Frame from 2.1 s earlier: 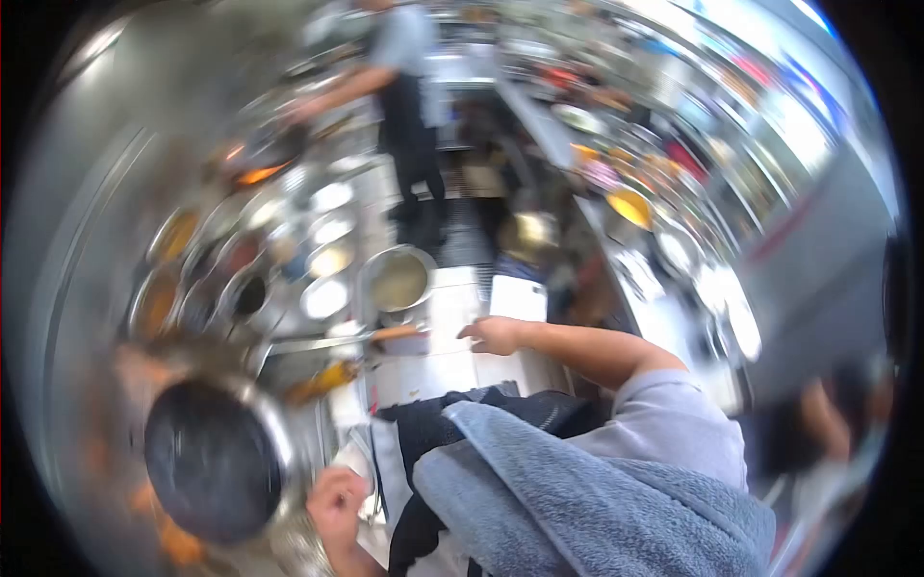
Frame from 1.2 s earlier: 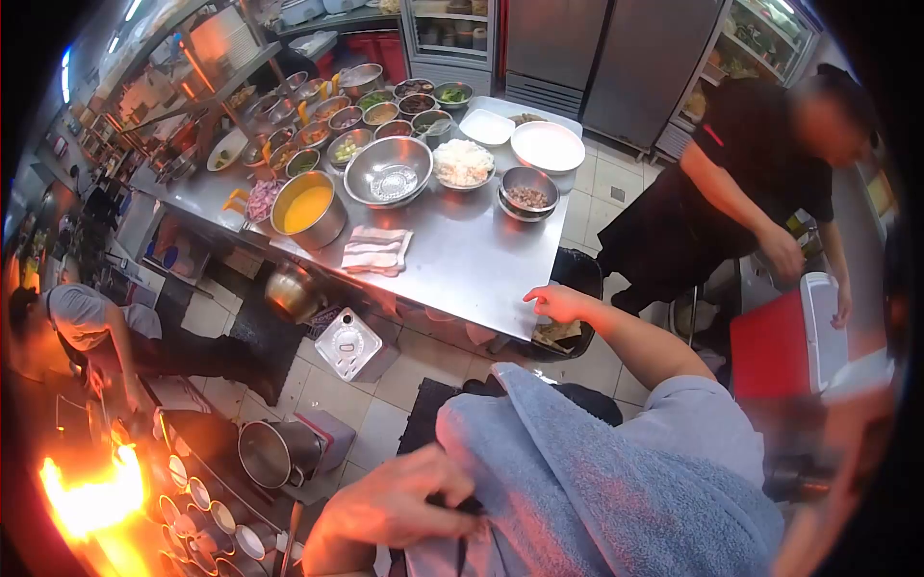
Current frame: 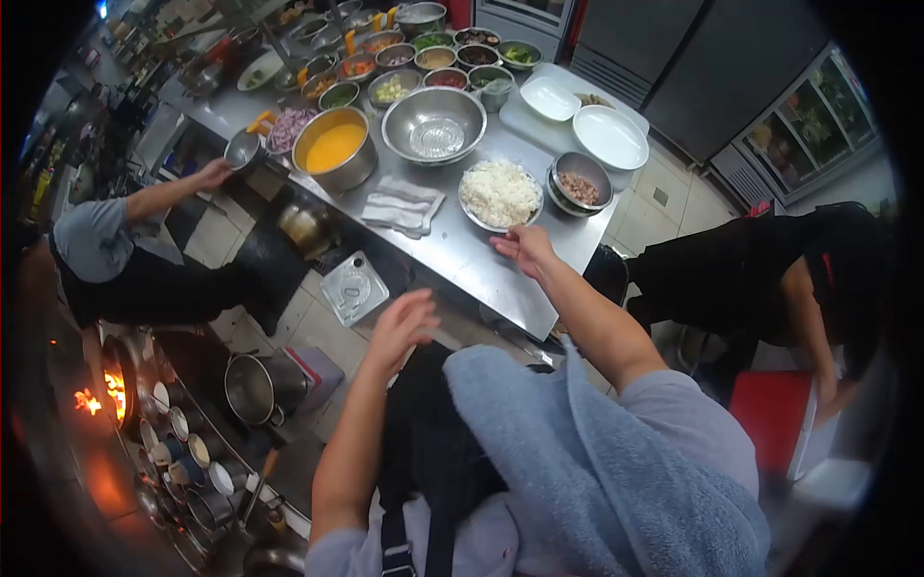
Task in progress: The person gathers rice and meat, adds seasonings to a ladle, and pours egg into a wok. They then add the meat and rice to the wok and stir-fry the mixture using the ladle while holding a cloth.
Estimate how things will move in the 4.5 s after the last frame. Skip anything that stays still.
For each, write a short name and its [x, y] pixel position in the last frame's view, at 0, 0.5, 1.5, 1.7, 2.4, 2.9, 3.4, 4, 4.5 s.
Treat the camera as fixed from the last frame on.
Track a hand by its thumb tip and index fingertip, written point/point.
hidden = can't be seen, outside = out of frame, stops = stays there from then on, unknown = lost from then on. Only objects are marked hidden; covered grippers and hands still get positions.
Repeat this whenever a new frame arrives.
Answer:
metal bowl of white rice: [501, 195] [455, 288] [253, 559] [252, 558] [190, 510] [224, 535] [252, 545] [246, 543] [239, 532]
small metal seasoning spoon: hidden hidden [149, 429] [151, 411] [153, 421] [173, 463] [192, 475] stops
left hand: [424, 307]/[426, 292] [443, 308]/[436, 299] [289, 566]/[282, 566] [291, 565]/[286, 567] [226, 521]/[225, 525] [261, 540]/[260, 546] [293, 544]/[292, 550] [284, 543]/[284, 548] [275, 533]/[275, 537]
right hand: [510, 224]/[508, 228] [502, 296]/[497, 299] [192, 425]/[187, 420] [162, 410]/[159, 398] [155, 403]/[157, 406] [167, 444]/[173, 445] [189, 465]/[194, 464] [183, 448]/[187, 452] [181, 450]/[185, 453]

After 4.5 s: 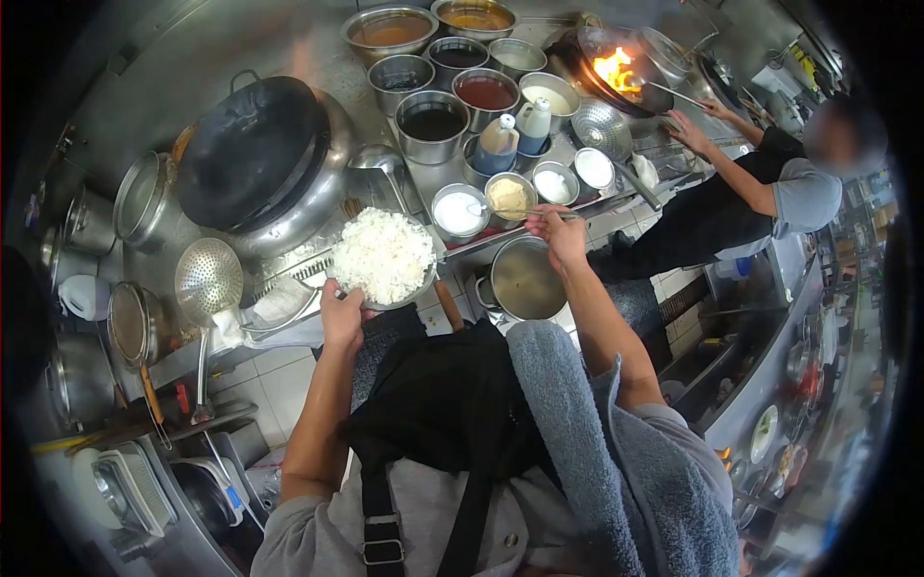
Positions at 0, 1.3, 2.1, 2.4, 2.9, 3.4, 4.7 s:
metal bowl of white rice: [385, 257] [391, 265] [409, 254] [402, 255] [418, 245] stops
small metal seasoning spoon: [520, 212] [508, 209] [545, 194] [573, 213] [549, 201] [555, 209] [581, 188]
left hand: [360, 286]/[354, 274] [367, 292]/[362, 283] [383, 278]/[378, 265] [377, 280]/[372, 268] [390, 269]/[385, 258] stops
right hand: [547, 205]/[537, 205] [531, 200]/[523, 202] [551, 187]/[547, 189] [572, 200]/[564, 201] [557, 196]/[553, 200] [572, 205]/[564, 206] [593, 185]/[586, 186]

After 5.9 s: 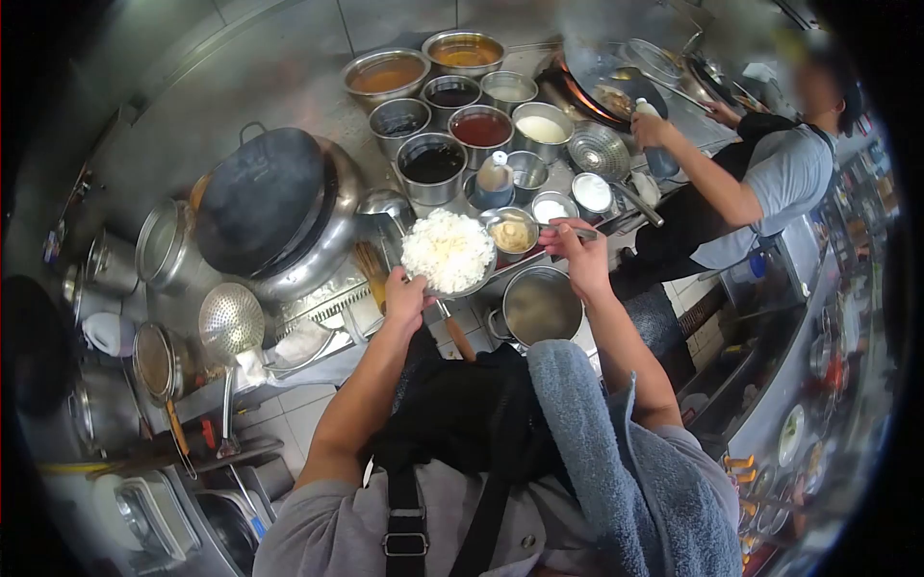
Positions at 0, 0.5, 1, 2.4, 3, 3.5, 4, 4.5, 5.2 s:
metal bowl of white rice: [448, 252] [430, 262] [382, 288] [391, 368] [415, 343] [407, 332] hidden hidden hidden
small metal seasoning spoon: [540, 225] [589, 233] [520, 227] hidden hidden hidden hidden hidden hidden
thin off-white towel: hidden hidden hidden hidden hidden hidden [330, 194] [313, 170] [286, 153]
left hand: [423, 275]/[419, 266] [407, 290]/[400, 279] [361, 317]/[352, 306] [427, 357]/[441, 361] [440, 342]/[456, 348] [436, 274]/[447, 276] [324, 215]/[332, 211] [309, 176]/[314, 177] [261, 135]/[268, 137]
right hand: [569, 218]/[557, 217] [602, 244]/[600, 237] [522, 227]/[522, 224] [307, 429]/[327, 441] [367, 420]/[387, 432] [336, 300]/[353, 304] [367, 154]/[374, 156] [343, 122]/[347, 125] [298, 137]/[303, 133]

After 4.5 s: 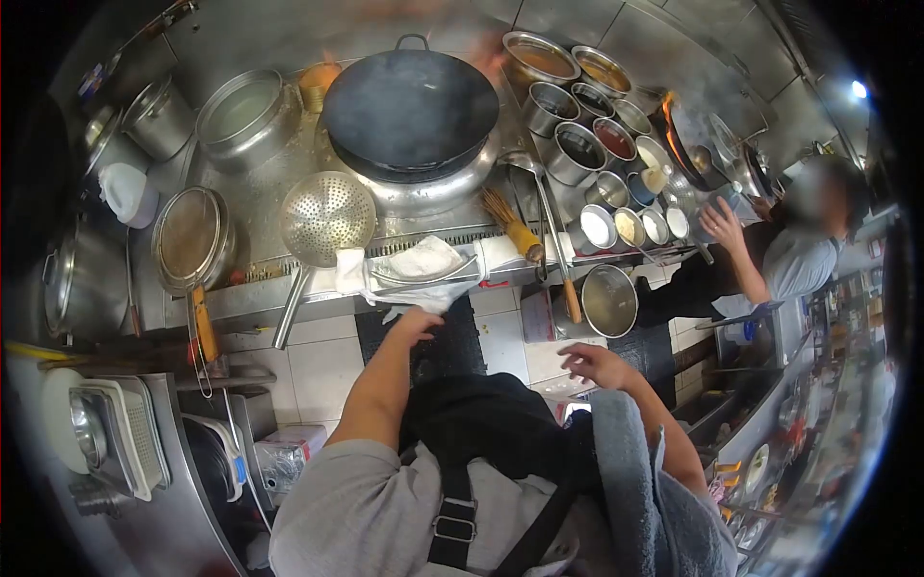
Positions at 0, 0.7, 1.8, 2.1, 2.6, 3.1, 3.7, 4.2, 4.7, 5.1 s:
long metal ladle with wooden handle: [550, 231] [550, 231] [580, 202] [654, 123] [628, 59] [590, 24] [573, 64] [448, 92] [480, 107] [513, 47]
small folded white cloth: [349, 270] [349, 270] [337, 253] [325, 245] [235, 228] [368, 167] [380, 162] [268, 200] [250, 241] [280, 214]
thin off-white towel: [430, 297] [443, 340] [411, 303] stops
left hand: [437, 322]/[435, 314] [428, 343]/[438, 343] [338, 265]/[311, 237] [320, 255]/[301, 228] [208, 208]/[239, 203] [365, 127]/[396, 141] [364, 124]/[393, 146] [226, 173]/[272, 174] [223, 217]/[256, 212] [261, 183]/[286, 182]
right hand: [574, 365]/[563, 348] [480, 334]/[478, 314] [602, 290]/[605, 280] [632, 250]/[637, 229] [625, 85]/[632, 82] [599, 21]/[604, 21] [641, 85]/[641, 88] [483, 88]/[472, 83] [534, 146]/[518, 102] [614, 73]/[591, 58]

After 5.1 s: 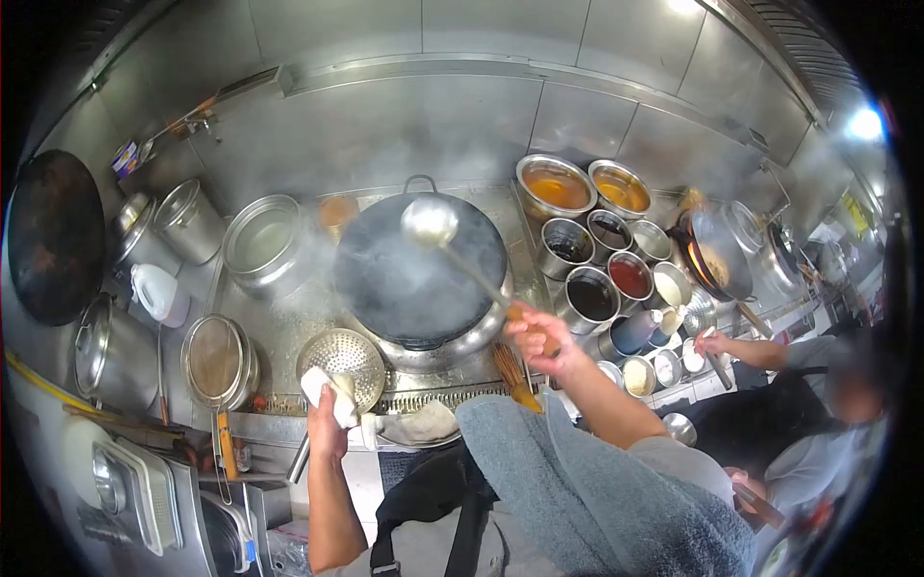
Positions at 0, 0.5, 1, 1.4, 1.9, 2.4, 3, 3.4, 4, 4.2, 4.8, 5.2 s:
long metal ladle with wooden handle: [481, 278] [571, 200] [480, 316] [437, 357] [510, 294] [593, 204] [497, 295] [468, 348] [573, 213] [593, 194] [524, 308] [495, 332]
small folded white cloth: [331, 395] [314, 424] [351, 427] [358, 425] [363, 431] stops
left hand: [320, 382]/[335, 380] [305, 414]/[319, 409] [362, 436]/[351, 419] [369, 433]/[352, 418] [347, 467]/[331, 455] [375, 520]/[367, 513] [350, 514]/[342, 503] [353, 535]/[347, 522] [354, 536]/[347, 522] [358, 537]/[351, 524] [349, 524]/[345, 511] [359, 538]/[354, 523]
right hand: [529, 311]/[516, 299] [582, 244]/[579, 216] [502, 373]/[506, 328] [458, 391]/[458, 360] [542, 315]/[542, 315] [595, 246]/[594, 217] [519, 347]/[513, 304] [503, 370]/[489, 348] [576, 232]/[579, 220] [594, 229]/[586, 204] [544, 359]/[545, 319] [513, 371]/[510, 335]

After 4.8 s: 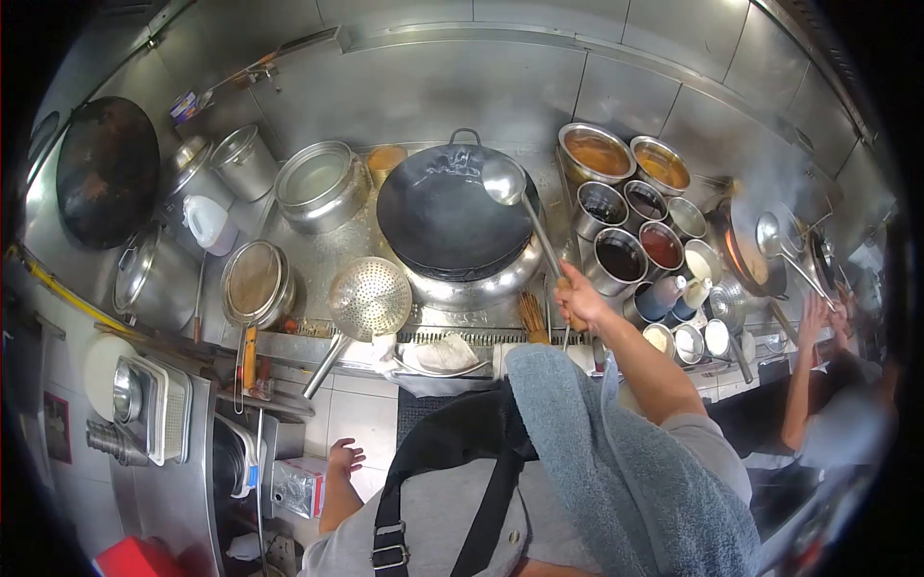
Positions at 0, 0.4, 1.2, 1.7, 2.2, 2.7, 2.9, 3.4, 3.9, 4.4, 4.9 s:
long metal ladle with wooden handle: [543, 241] [515, 261] [613, 165] [519, 245] [525, 256] [579, 411] [567, 537] outside outside outside outside
metal bowl of sliced meat: hidden hidden hidden hidden hidden outside outside outside outside hidden [656, 575]
left hand: [353, 449]/[353, 437] [358, 463]/[358, 448] [357, 484]/[359, 477] [371, 430]/[381, 425] [420, 358]/[425, 363] [435, 395]/[462, 397] [465, 436]/[491, 443] outside outside unknown
right hand: [556, 290]/[563, 256] [527, 298]/[529, 268] [615, 230]/[626, 193] [552, 323]/[553, 281] [548, 331]/[553, 289] [548, 489]/[564, 451] outside/[532, 558] outside outside outside outside

